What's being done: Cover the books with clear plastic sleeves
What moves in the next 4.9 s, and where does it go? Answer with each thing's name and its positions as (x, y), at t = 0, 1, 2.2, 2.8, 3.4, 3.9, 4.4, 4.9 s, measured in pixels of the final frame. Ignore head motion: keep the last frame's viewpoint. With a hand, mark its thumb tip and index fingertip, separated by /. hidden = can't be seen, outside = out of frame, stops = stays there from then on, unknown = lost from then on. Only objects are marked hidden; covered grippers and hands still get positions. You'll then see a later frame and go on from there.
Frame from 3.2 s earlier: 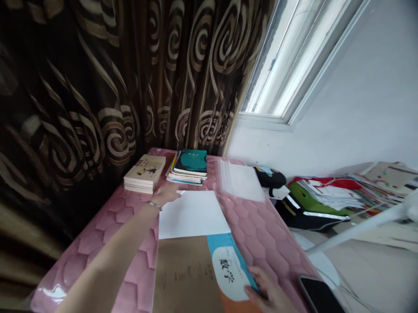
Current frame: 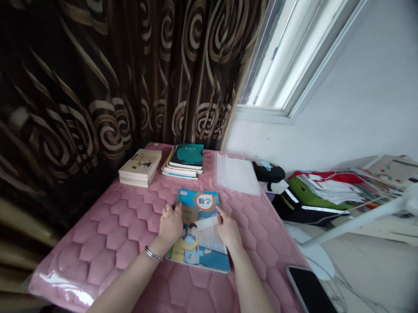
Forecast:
left hand: (178, 211)/(179, 202) (172, 213)/(174, 200) (196, 202)/(190, 191) (205, 237)/(202, 217) (196, 227)/(188, 209) (195, 212)/(188, 198) (202, 245)/(197, 222) (202, 245)/(197, 222)
right hand: (220, 215)/(217, 205) (218, 218)/(216, 209) (217, 218)/(214, 209) (218, 217)/(215, 209) (218, 218)/(214, 210) (218, 218)/(214, 209) (217, 219)/(217, 219) (214, 216)/(215, 227)

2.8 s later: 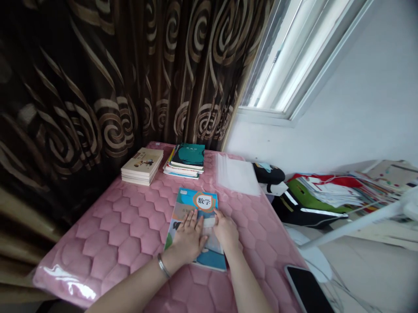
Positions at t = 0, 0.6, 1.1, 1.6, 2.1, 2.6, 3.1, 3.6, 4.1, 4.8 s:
left hand: (205, 235)/(202, 216) (197, 226)/(189, 208) (196, 211)/(189, 197) (203, 244)/(198, 221) (203, 243)/(198, 221) (177, 222)/(179, 212) (177, 223)/(178, 211) (173, 215)/(181, 205) (172, 214)/(172, 200) (174, 217)/(172, 203)
right hand: (218, 217)/(216, 208) (218, 217)/(215, 210) (218, 217)/(215, 208) (218, 218)/(217, 218) (215, 216)/(215, 226) (217, 217)/(217, 223) (216, 214)/(213, 219) (219, 215)/(216, 218) (215, 216)/(215, 217) (216, 218)/(217, 213)

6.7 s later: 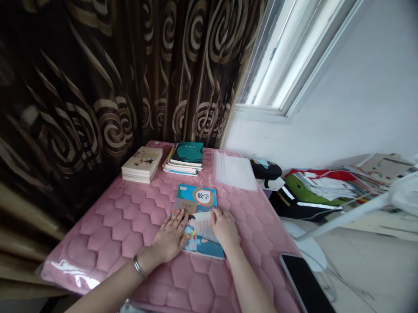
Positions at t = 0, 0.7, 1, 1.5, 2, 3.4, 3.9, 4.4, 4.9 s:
clear plastic book sleeve: (197, 219) (196, 219) (197, 221) (196, 221) (197, 220) (194, 216) (194, 216) (194, 217) (192, 203)
left hand: (188, 235)/(188, 216) (170, 223)/(178, 215) (170, 221)/(177, 218) (169, 221)/(175, 217) (169, 220)/(173, 220) (164, 214)/(168, 206) (164, 233)/(165, 222) (158, 234)/(164, 228) (158, 212)/(157, 207)

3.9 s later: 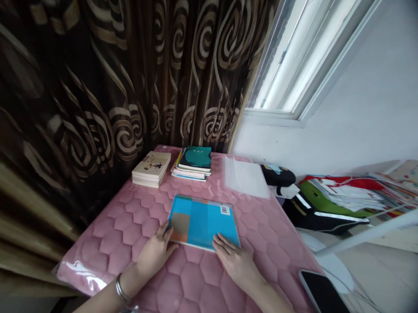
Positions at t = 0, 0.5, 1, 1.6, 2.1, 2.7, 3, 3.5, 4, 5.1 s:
blue math textbook: (203, 223) (203, 224) (201, 224) (203, 226) (202, 225) (202, 222) (203, 222) (202, 222) (204, 226) (206, 245)
clear plastic book sleeve: (203, 223) (202, 224) (199, 207) (200, 180) (201, 188) stops
left hand: (173, 239)/(174, 227) (167, 240)/(173, 233) (167, 217)/(166, 212) (177, 216)/(178, 207) (177, 215)/(178, 207) (177, 217)/(179, 211) (182, 245)/(184, 223) (183, 223)/(182, 229) (198, 255)/(201, 235) (206, 277)/(208, 266)
right hand: (221, 250)/(211, 243) (229, 254)/(217, 247) (231, 215)/(226, 217) (219, 164)/(218, 167) (214, 178)/(210, 177) (206, 249)/(203, 229) (206, 247)/(203, 230) (207, 231)/(203, 231) (209, 202)/(208, 204) (211, 207)/(200, 205)

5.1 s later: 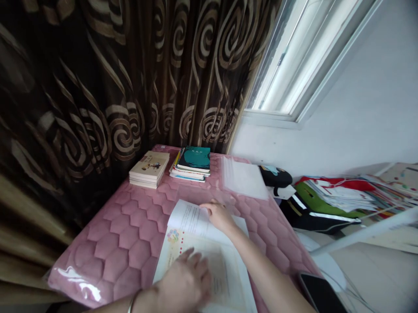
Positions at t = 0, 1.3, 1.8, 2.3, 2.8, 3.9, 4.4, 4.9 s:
left hand: (206, 282)/(208, 270) (180, 195)/(181, 199) (180, 203)/(181, 196) (181, 207)/(181, 193) (182, 204)/(183, 195) (180, 200)/(179, 192) (180, 204)/(178, 195) (177, 209)/(178, 199)
right hand: (210, 209)/(200, 206) (185, 226)/(189, 208) (184, 231)/(187, 213) (183, 233)/(184, 215) (183, 229)/(186, 212) unknown

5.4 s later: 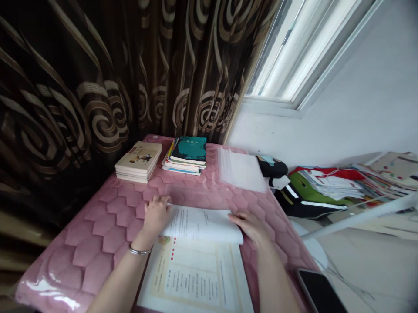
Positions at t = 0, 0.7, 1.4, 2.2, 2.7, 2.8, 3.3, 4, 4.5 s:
left hand: (168, 206)/(172, 200) (183, 214)/(187, 210) (181, 215)/(183, 213) (178, 218)/(178, 216) (177, 219)/(175, 215) (177, 218)/(175, 216) (179, 218)/(178, 210) (225, 218)/(222, 207) (228, 218)/(224, 205)

